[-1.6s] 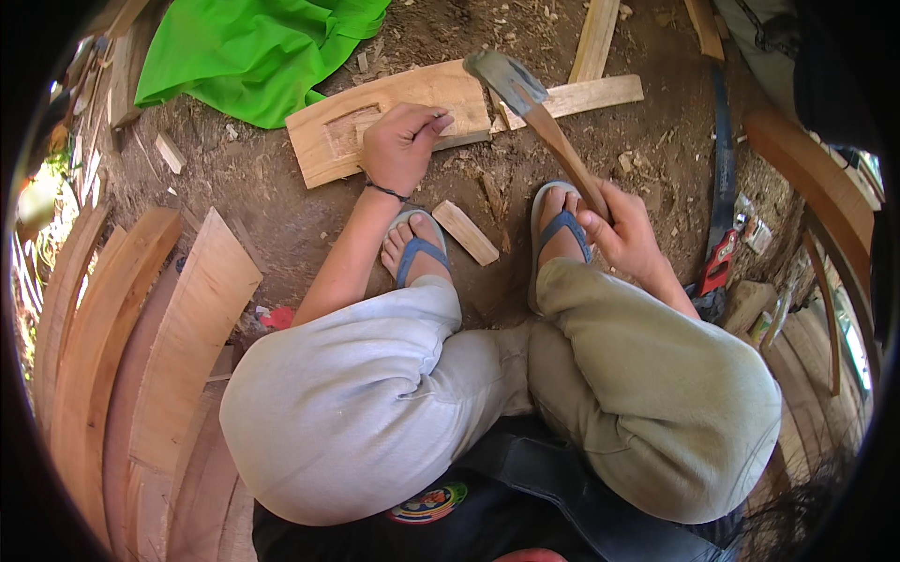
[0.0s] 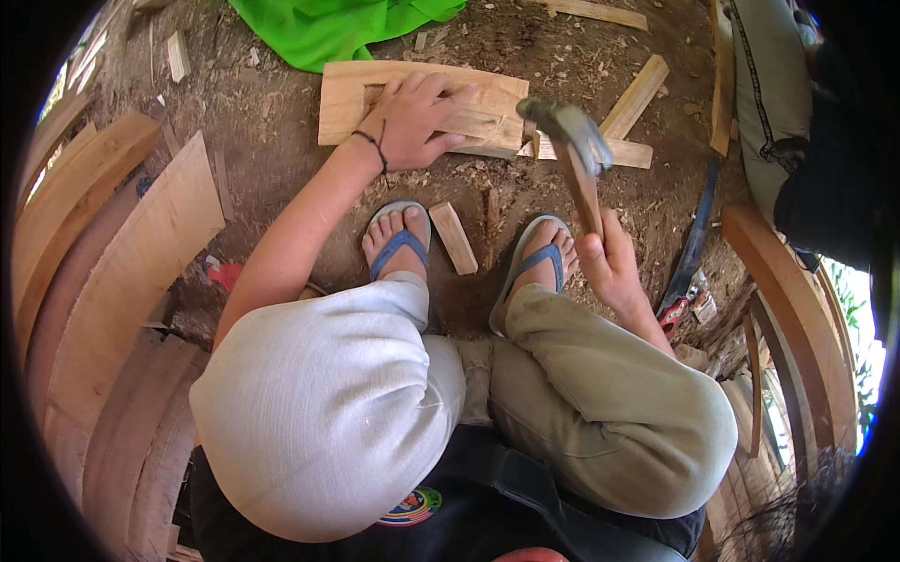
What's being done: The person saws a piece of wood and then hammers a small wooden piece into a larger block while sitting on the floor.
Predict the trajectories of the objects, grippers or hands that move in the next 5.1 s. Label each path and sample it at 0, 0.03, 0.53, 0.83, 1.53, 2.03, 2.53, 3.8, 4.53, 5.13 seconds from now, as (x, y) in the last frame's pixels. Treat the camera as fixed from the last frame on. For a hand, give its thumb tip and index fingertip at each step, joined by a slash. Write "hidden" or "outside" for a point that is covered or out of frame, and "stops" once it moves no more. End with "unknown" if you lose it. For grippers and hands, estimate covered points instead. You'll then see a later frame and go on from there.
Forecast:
claw hammer with wooden handle: (577, 166) (574, 173) (634, 167) (630, 166) (616, 214) (560, 156) (560, 230) (579, 216) stops
small wooden block with nail: (475, 119) (473, 119) (477, 123) (481, 122) (479, 121) (471, 126) (454, 123) (364, 170) (347, 137) (410, 280)
short plain wooden piece: (453, 237) (453, 237) (453, 237) (453, 237) (453, 237) (453, 237) (453, 237) (448, 216) (514, 187) (515, 269)
metal nail: hidden hidden (491, 126) (493, 125) (492, 124) hidden hidden (347, 142) (345, 110) (390, 191)
left hand: (453, 139)/(473, 93) (455, 138)/(475, 93) (454, 137)/(475, 97) (455, 135)/(478, 98) (456, 136)/(476, 99) (452, 138)/(474, 100) (437, 139)/(448, 88) (371, 197)/(367, 155) (356, 178)/(349, 120) (393, 317)/(405, 252)
right hand: (588, 232)/(580, 211) (586, 239)/(577, 219) (631, 257)/(604, 222) (630, 236)/(610, 225) (586, 248)/(593, 229) (576, 207)/(586, 200) (570, 263)/(571, 249) (444, 230)/(458, 198) (501, 203)/(522, 159) (522, 277)/(520, 243)

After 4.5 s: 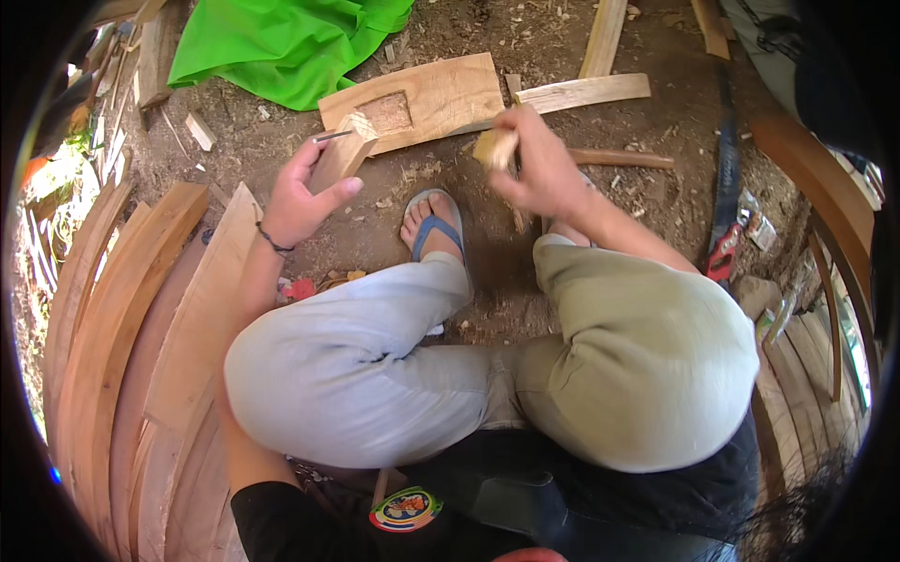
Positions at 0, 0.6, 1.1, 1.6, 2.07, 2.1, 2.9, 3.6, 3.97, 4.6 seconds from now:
small wooden block with nail: (343, 155) (419, 254) (432, 231) (456, 235) (461, 238) (462, 238) (473, 238) (477, 240) (482, 239) (482, 232)
short plain wooden piece: (495, 150) (525, 226) (472, 221) (492, 225) (492, 225) (493, 225) (503, 231) hidden hidden hidden
metal nail: (333, 135) (397, 185) (441, 222) (460, 227) (467, 231) (468, 232) (482, 234) (486, 237) (489, 233) (488, 222)
left hand: (357, 184)/(344, 140) (412, 288)/(409, 232) (430, 253)/(430, 208) (449, 260)/(446, 213) (454, 264)/(452, 216) (454, 264)/(452, 216) (463, 263)/(466, 217) (467, 263)/(470, 217) (474, 262)/(478, 216) (484, 254)/(468, 219)
right hand: (493, 168)/(494, 123) (533, 230)/(525, 199) (483, 237)/(465, 209) (491, 238)/(474, 209) (490, 235)/(476, 207) (490, 235)/(476, 207) (499, 239)/(486, 210) (502, 239)/(489, 210) stops

